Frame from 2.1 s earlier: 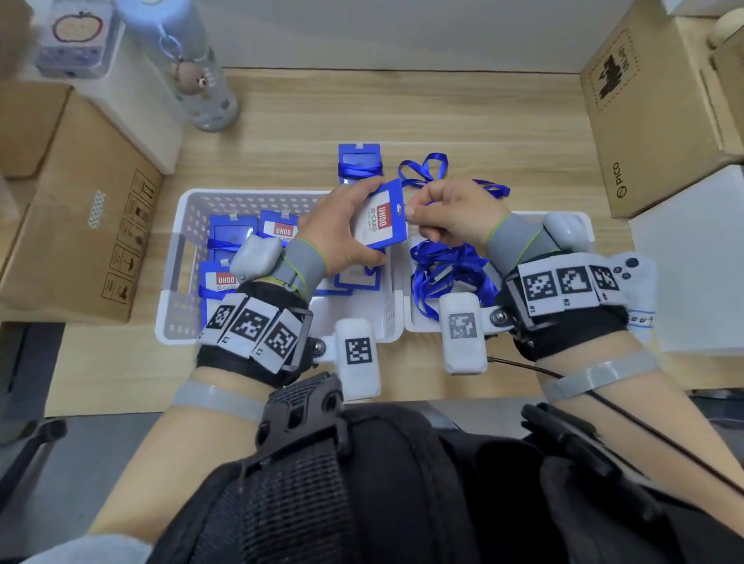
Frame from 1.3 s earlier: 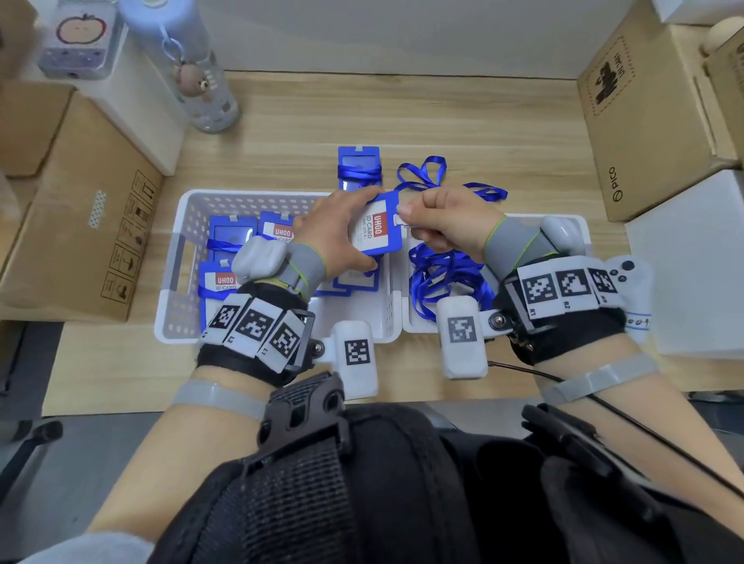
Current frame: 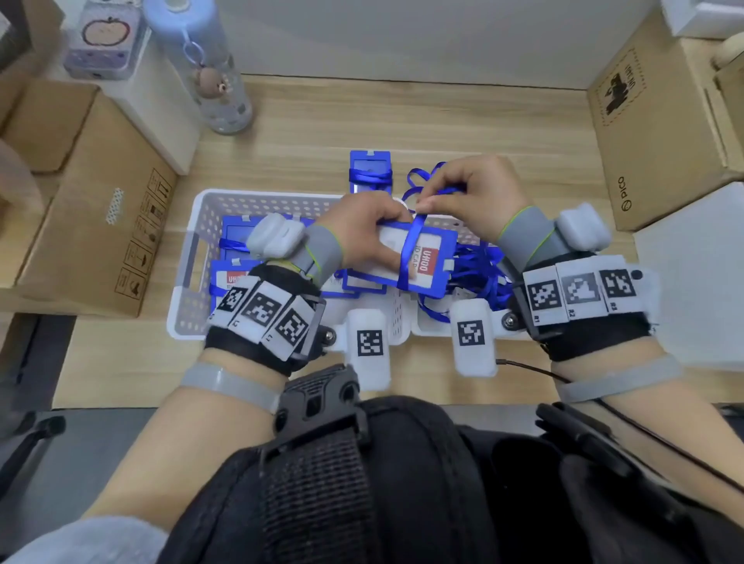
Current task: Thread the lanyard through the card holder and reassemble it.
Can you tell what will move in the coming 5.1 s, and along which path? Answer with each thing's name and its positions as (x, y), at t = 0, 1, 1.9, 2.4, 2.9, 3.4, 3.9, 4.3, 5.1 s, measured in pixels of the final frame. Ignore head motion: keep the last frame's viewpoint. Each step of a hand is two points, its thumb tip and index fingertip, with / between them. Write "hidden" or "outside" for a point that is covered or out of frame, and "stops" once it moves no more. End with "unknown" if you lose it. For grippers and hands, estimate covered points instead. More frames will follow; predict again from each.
blue card holder: (415, 257) (411, 267) (383, 209) (381, 207) (357, 173) (346, 153) (336, 141) (323, 118) (327, 173)
blue lanyard: (412, 242) (406, 247) (391, 203) (394, 198) (353, 161) (336, 143) (332, 122) (326, 84) (325, 154)
left hand: (409, 265)/(408, 234) (407, 274)/(409, 248) (406, 206)/(368, 204) (384, 188)/(379, 188) (340, 171)/(341, 178) (340, 153)/(336, 156) (334, 147)/(329, 152) (313, 128)/(315, 127) (305, 181)/(305, 176)
right hand: (411, 204)/(415, 199) (413, 206)/(415, 206) (405, 199)/(399, 181) (385, 234)/(394, 195) (368, 216)/(385, 198) (354, 173)/(347, 153) (357, 149)/(366, 145) (360, 115)/(363, 112) (348, 173)/(351, 173)

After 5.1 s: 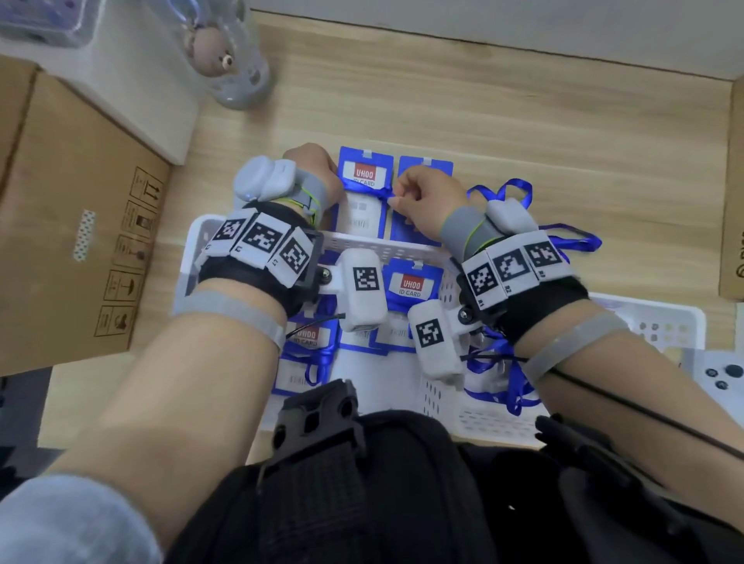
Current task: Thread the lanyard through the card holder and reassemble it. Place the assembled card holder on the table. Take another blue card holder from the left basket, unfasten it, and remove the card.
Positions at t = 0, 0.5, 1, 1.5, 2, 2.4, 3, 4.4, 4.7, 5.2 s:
blue card holder: (364, 193) (366, 235) stops
blue lanyard: (369, 190) (368, 229) (368, 287) stops
blue card holder: (406, 300) (406, 300) (406, 300) (407, 305) (424, 278) (430, 275) (432, 260) (373, 293) (368, 298) (402, 301)
blue lanyard: (405, 302) (405, 302) (405, 302) (412, 307) (437, 279) (437, 267) (445, 267) (478, 287) (440, 293) (423, 351)
left hand: (334, 191)/(334, 185) (385, 184)/(390, 180) (404, 281)/(404, 277) (414, 310)/(412, 297) (421, 291)/(426, 257) (477, 336)/(455, 259) (442, 274)/(435, 216) (403, 317)/(401, 296) (389, 314)/(421, 264) (434, 335)/(448, 310)
right hand: (391, 192)/(396, 193) (419, 194)/(421, 194) (449, 257)/(456, 265) (453, 284)/(458, 289) (468, 285)/(472, 284) (479, 278)/(474, 280) (477, 295)/(500, 313) (550, 267)/(566, 289) (480, 297)/(485, 311) (451, 307)/(430, 288)

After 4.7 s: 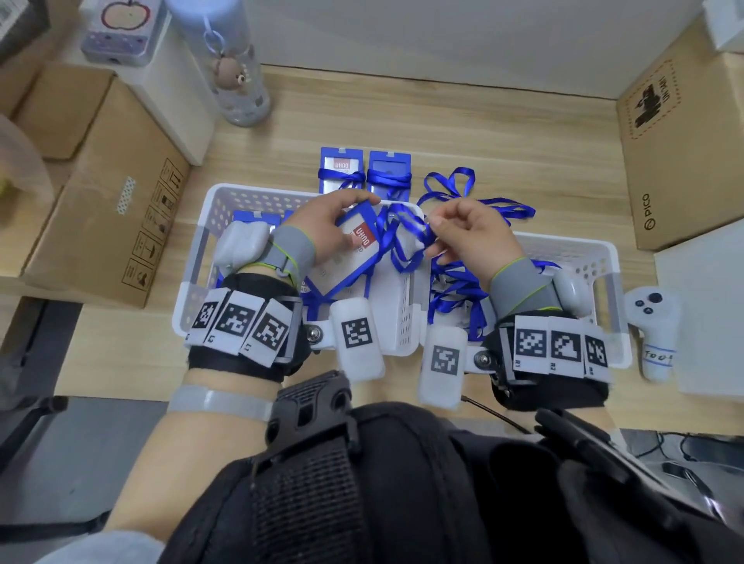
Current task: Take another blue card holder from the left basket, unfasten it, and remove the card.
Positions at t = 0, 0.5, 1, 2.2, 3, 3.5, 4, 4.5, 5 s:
blue card holder: (349, 250) (375, 244) (371, 230) (384, 175) (417, 223) (406, 208) (379, 174) (371, 164) (367, 169)
blue lanyard: (403, 233) (393, 280) (386, 275) (388, 255) (389, 268) (451, 211) (435, 235) (473, 136) (468, 189)
left hand: (362, 237)/(384, 197) (394, 239)/(403, 221) (383, 223)/(403, 165) (398, 231)/(387, 171) (415, 273)/(447, 218) (417, 243)/(454, 196) (411, 186)/(434, 148) (392, 167)/(404, 140) (387, 168)/(397, 149)
right hand: (428, 217)/(431, 221) (402, 207)/(386, 193) (419, 201)/(421, 228) (436, 183)/(435, 213) (436, 170)/(430, 170) (468, 165)/(461, 181) (436, 203)/(414, 238) (481, 158)/(482, 167) (482, 198)/(483, 187)

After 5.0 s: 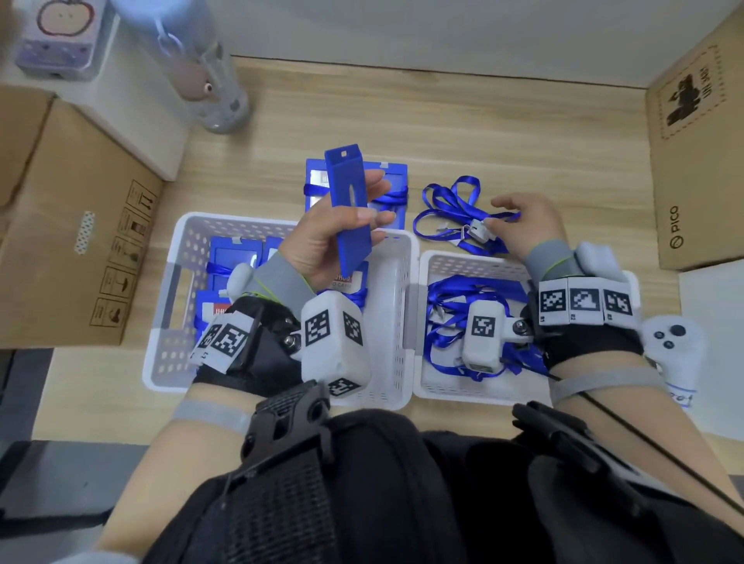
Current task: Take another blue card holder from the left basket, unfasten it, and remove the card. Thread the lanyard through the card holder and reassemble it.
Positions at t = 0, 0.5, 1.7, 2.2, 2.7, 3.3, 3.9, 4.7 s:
blue card holder: (350, 209) (359, 232) (363, 257) (368, 254) (389, 232) (391, 220) (393, 234) (390, 203)
blue lanyard: (471, 212) (487, 240) stops
blue lanyard: hidden hidden (454, 317) (460, 311) (497, 293) (492, 293) (481, 291) (407, 225)
left hand: (372, 213)/(385, 180) (386, 240)/(402, 194) (396, 272)/(409, 223) (401, 271)/(413, 221) (416, 293)/(409, 221) (411, 284)/(402, 186) (399, 282)/(401, 192) (417, 186)/(402, 193)
right hand: (486, 218)/(488, 203) (466, 273)/(460, 278) (474, 314)/(466, 311) (472, 318)/(480, 311) (465, 230)/(451, 237) (428, 211)/(435, 235) (415, 199)/(429, 238) (381, 258)/(401, 266)

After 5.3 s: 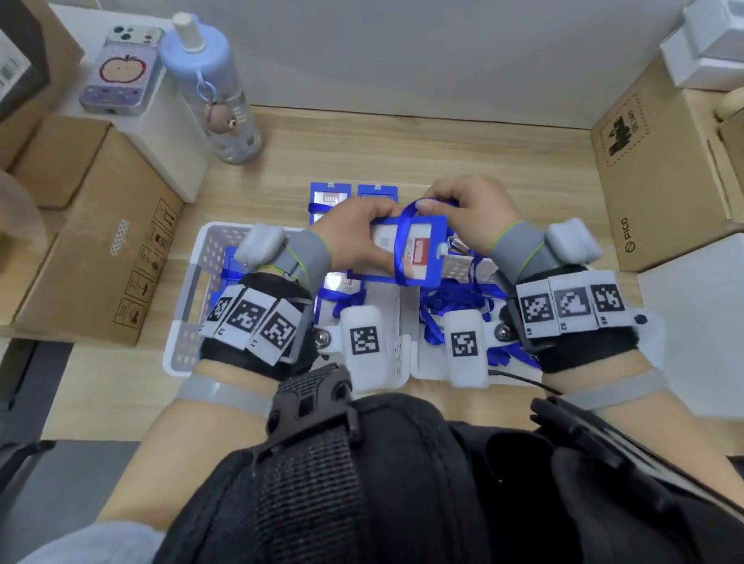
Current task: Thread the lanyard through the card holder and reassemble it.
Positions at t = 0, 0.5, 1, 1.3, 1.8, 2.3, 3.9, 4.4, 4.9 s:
blue card holder: (405, 249) (389, 205) (400, 231) (369, 204) (380, 225) (377, 210) (314, 179) (297, 208) (291, 206)
blue lanyard: (403, 238) (381, 228) (394, 231) (375, 213) (388, 222) (382, 198) (314, 171) (296, 201) (293, 204)
left hand: (417, 273)/(410, 233) (398, 224)/(376, 210) (410, 249)/(400, 220) (379, 209)/(356, 202) (392, 226)/(368, 220) (367, 198)/(367, 201) (292, 190)/(302, 165) (277, 207)/(283, 208) (277, 194)/(272, 192)
right hand: (417, 206)/(416, 214) (380, 252)/(398, 266) (422, 197)/(429, 223) (401, 231)/(405, 249) (399, 206)/(394, 199) (379, 220)/(396, 197) (344, 175)/(359, 170) (323, 209)/(315, 212) (318, 207)/(308, 207)

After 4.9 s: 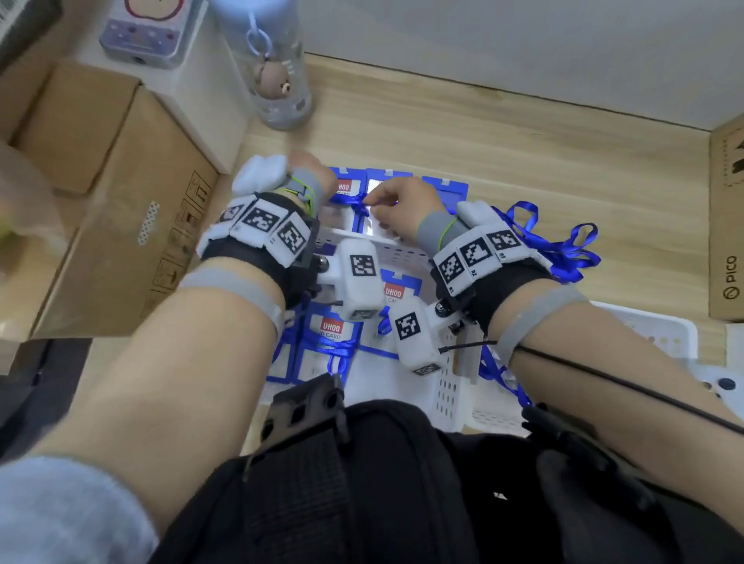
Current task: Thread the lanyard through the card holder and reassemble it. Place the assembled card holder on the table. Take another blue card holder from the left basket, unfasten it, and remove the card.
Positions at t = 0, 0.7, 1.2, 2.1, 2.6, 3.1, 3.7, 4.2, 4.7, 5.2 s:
blue card holder: (345, 199) (353, 216) stops
blue lanyard: (351, 202) (356, 248) stops
blue card holder: (387, 307) (387, 307) (387, 307) (432, 284) (465, 260) (438, 259) (424, 287) (404, 287) (408, 297) (411, 293)
blue lanyard: (385, 316) (385, 316) (385, 316) (434, 282) (476, 259) (453, 250) (489, 243) (451, 271) (451, 311) (460, 315)
left hand: (330, 182)/(322, 176) (396, 265)/(378, 258) (381, 270)/(375, 259) (418, 252)/(424, 225) (482, 268)/(487, 233) (472, 251)/(462, 231) (444, 276)/(424, 275) (436, 282)/(439, 223) (448, 305)/(445, 278) (439, 291)/(459, 249)
right hand: (377, 205)/(364, 201) (414, 280)/(412, 283) (408, 278)/(405, 270) (459, 248)/(449, 231) (507, 229)/(511, 214) (473, 255)/(483, 240) (596, 198)/(598, 204) (469, 272)/(480, 276) (463, 258)/(457, 244) (462, 265)/(464, 289)

